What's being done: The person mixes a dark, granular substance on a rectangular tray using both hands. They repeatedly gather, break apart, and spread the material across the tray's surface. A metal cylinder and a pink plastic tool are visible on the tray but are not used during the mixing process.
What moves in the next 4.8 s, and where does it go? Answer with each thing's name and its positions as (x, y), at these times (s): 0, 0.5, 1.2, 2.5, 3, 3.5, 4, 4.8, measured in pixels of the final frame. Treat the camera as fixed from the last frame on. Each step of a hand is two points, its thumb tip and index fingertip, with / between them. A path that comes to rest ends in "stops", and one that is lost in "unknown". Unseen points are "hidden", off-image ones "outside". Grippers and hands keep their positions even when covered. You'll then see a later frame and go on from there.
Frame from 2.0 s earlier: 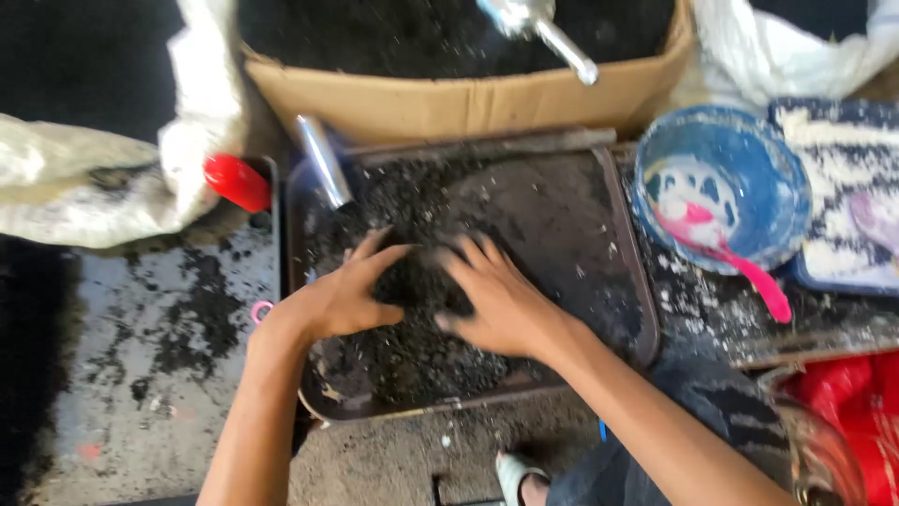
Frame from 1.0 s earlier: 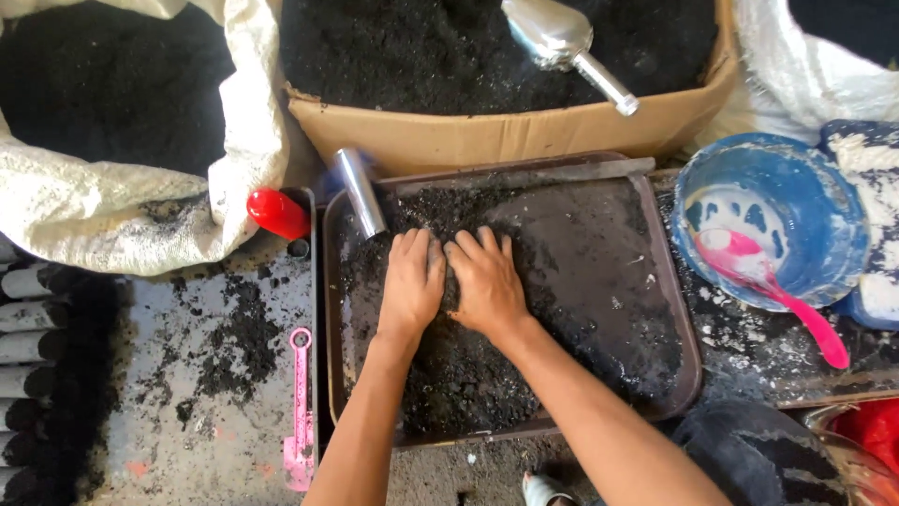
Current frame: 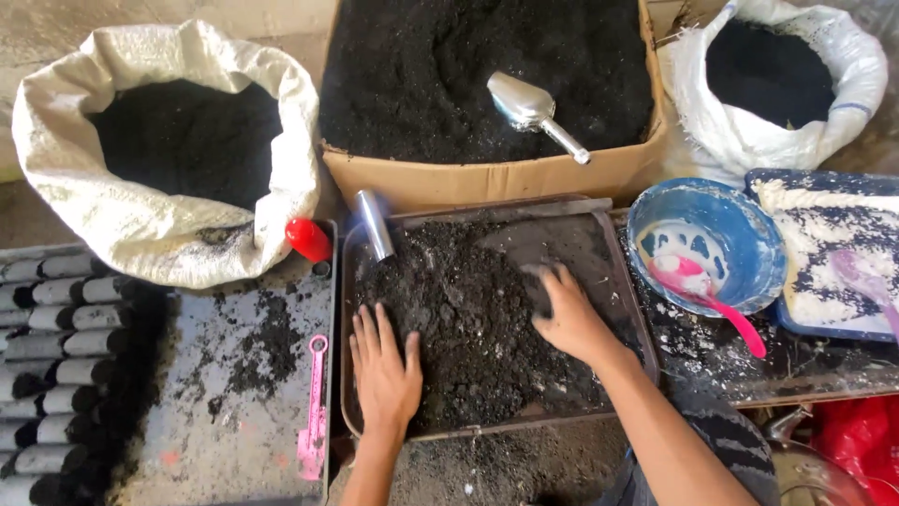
dark granular charcoal mixture: (457, 323) (451, 319) (455, 316) (437, 327) (447, 324) (456, 329) stops
left hand: (415, 332)/(375, 303) (450, 283)/(443, 273) (434, 271)/(440, 273) (389, 278)/(376, 254) (433, 320)/(424, 289) (418, 311)/(423, 290) (415, 317)/(413, 290) (417, 313)/(423, 302)
right hand: (536, 320)/(521, 268) (446, 268)/(449, 264) (472, 236)/(468, 260) (412, 313)/(404, 259) (449, 357)/(437, 298) (431, 316)/(435, 308) (435, 318)/(443, 285) (432, 285)/(440, 269)

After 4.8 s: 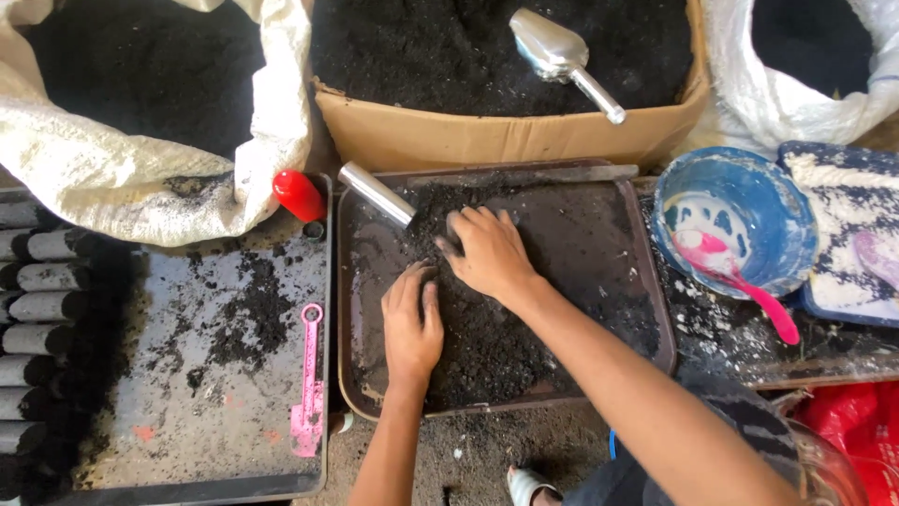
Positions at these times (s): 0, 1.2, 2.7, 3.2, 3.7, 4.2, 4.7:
dark granular charcoal mixture: (468, 298) (467, 296) (477, 286) (471, 286) (471, 287) (473, 286) (485, 288)
left hand: (429, 283)/(435, 270) (425, 287)/(439, 288) stops
right hand: (443, 251)/(452, 234) (461, 249)/(461, 242) (504, 282)/(503, 282) (485, 263)/(473, 269) (489, 263)/(485, 259) (488, 267)/(495, 276) (558, 372)/(582, 303)

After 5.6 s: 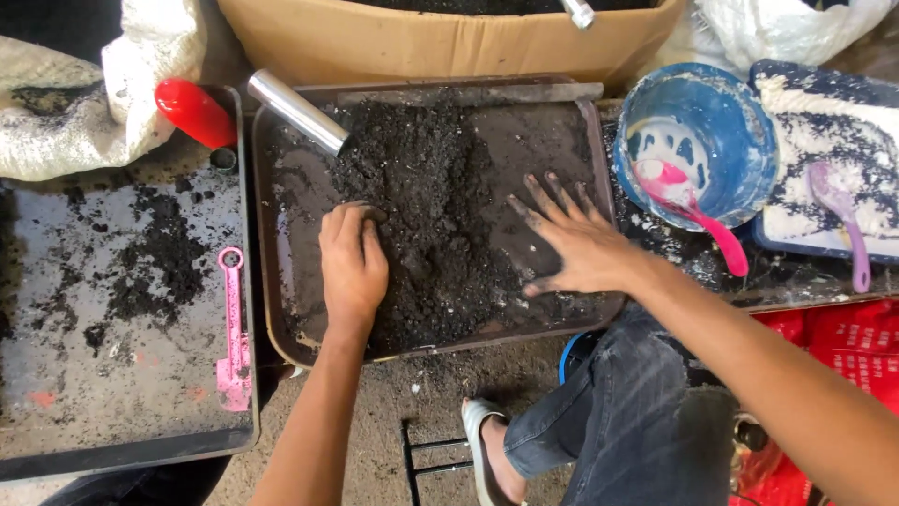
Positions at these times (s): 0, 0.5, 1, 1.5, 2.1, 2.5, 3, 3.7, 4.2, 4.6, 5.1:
dark granular charcoal mixture: (421, 222) (425, 222) (425, 223) (424, 222) (421, 222) (424, 221) (424, 222) (417, 213) (407, 216) (404, 214) (395, 221)
left hand: (361, 224)/(379, 223) (364, 225)/(380, 220) (365, 225)/(382, 223) (368, 223)/(380, 220) (366, 220)/(382, 221) (366, 223)/(381, 222) (367, 223)/(383, 224) (358, 219)/(377, 221) (360, 217)/(376, 209) (366, 218)/(371, 204) (388, 218)/(375, 203)
right hand: (523, 302)/(511, 206) (493, 257)/(486, 181) (531, 284)/(508, 204) (514, 273)/(505, 202) (486, 268)/(487, 189) (532, 315)/(503, 216) (508, 306)/(502, 220) (488, 331)/(481, 217) (438, 235)/(429, 149) (441, 215)/(417, 197) (420, 242)/(408, 208)

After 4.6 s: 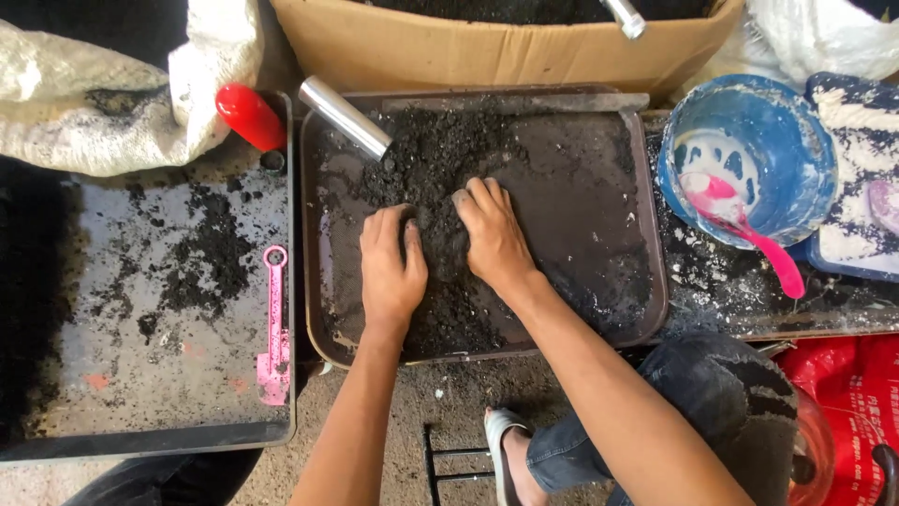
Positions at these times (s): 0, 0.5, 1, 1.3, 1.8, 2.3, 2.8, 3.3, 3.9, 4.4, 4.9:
left hand: (408, 225)/(413, 211) (429, 226)/(416, 210) (423, 227)/(417, 212) (420, 227)/(417, 212) (422, 225)/(417, 212) (420, 226)/(414, 210) (420, 226)/(416, 209) (422, 226)/(416, 212) (422, 225)/(417, 211) (422, 221)/(403, 195) (414, 215)/(395, 182)
right hand: (478, 224)/(455, 205) (459, 250)/(448, 216) (462, 213)/(479, 236) (486, 192)/(498, 184) (462, 222)/(469, 248) (465, 209)/(463, 237) (462, 222)/(470, 239) (495, 209)/(504, 211) (482, 239)/(480, 225) (502, 204)/(511, 163) (439, 190)/(436, 180)

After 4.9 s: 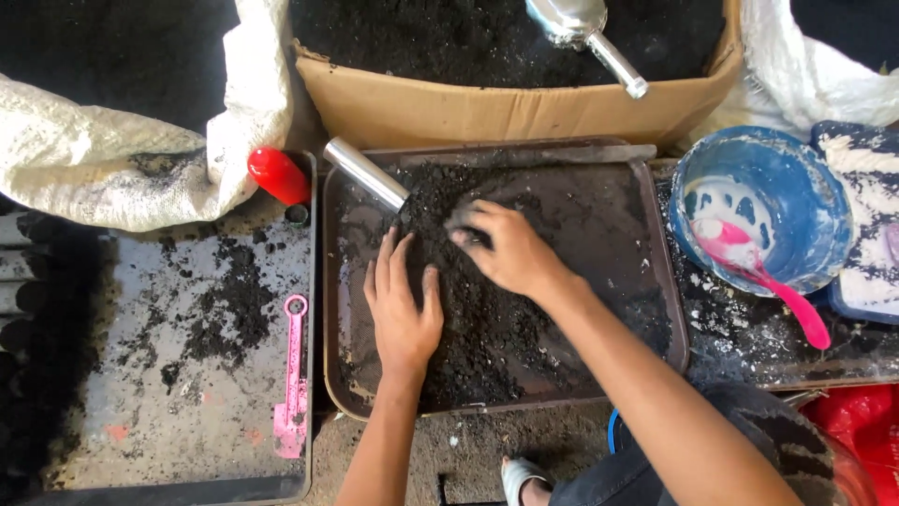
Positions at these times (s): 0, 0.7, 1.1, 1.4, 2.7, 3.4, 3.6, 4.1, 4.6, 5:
dark granular charcoal mixture: (464, 281) (462, 289) (466, 291) (468, 291) (472, 294) (474, 289) (476, 295) (480, 294) (482, 289) (473, 297)
right hand: (455, 241)/(451, 230) (423, 206)/(391, 191) (486, 249)/(465, 238) (460, 207)/(429, 196) (478, 210)/(457, 203) (491, 214)/(467, 199) (476, 216)/(462, 213) (509, 233)/(494, 231) (519, 240)/(512, 223) (442, 207)/(438, 194)

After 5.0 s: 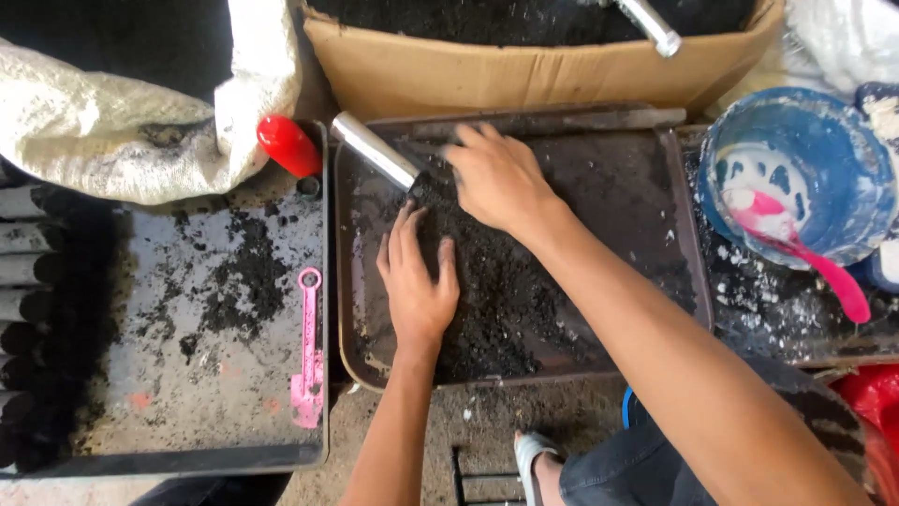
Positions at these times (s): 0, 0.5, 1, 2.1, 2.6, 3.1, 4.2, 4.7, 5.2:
dark granular charcoal mixture: (489, 270) (494, 278) (488, 282) (484, 277) (480, 280) (471, 281) (491, 267) stops
right hand: (457, 176)/(453, 163) (468, 201)/(468, 205) (507, 232)/(486, 232) (458, 194)/(442, 167) (497, 236)/(478, 218) (494, 294)/(489, 245) (487, 217)/(495, 185) (524, 300)/(532, 273) (476, 211)/(481, 182)

